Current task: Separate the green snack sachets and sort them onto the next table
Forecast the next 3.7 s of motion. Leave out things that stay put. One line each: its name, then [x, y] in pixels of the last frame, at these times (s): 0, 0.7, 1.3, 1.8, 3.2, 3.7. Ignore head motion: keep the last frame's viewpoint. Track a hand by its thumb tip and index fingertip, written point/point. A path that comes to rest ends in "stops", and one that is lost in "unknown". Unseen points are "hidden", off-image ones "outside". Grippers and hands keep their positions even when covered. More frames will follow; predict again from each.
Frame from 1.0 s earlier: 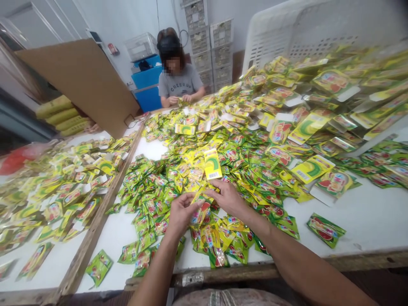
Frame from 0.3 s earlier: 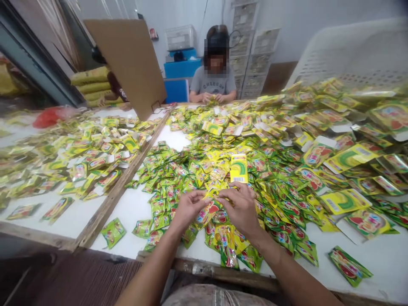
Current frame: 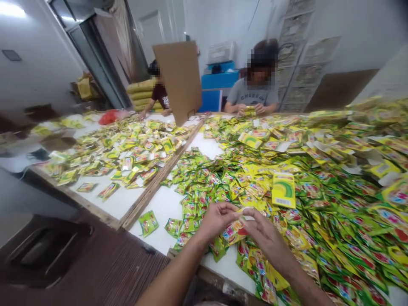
yellow-green snack box: [238, 216] [186, 184] [150, 161] stops
yellow-green snack box: [284, 190] [284, 190] [284, 190] [284, 190] [268, 225] [261, 225]
yellow snack sachet: hidden hidden [283, 240] [277, 228] hidden hidden
right hand: [244, 221]/[240, 214] [260, 269]/[256, 249] [291, 244]/[291, 247] [287, 231]/[283, 231] [290, 217]/[291, 220] [274, 228]/[272, 222]

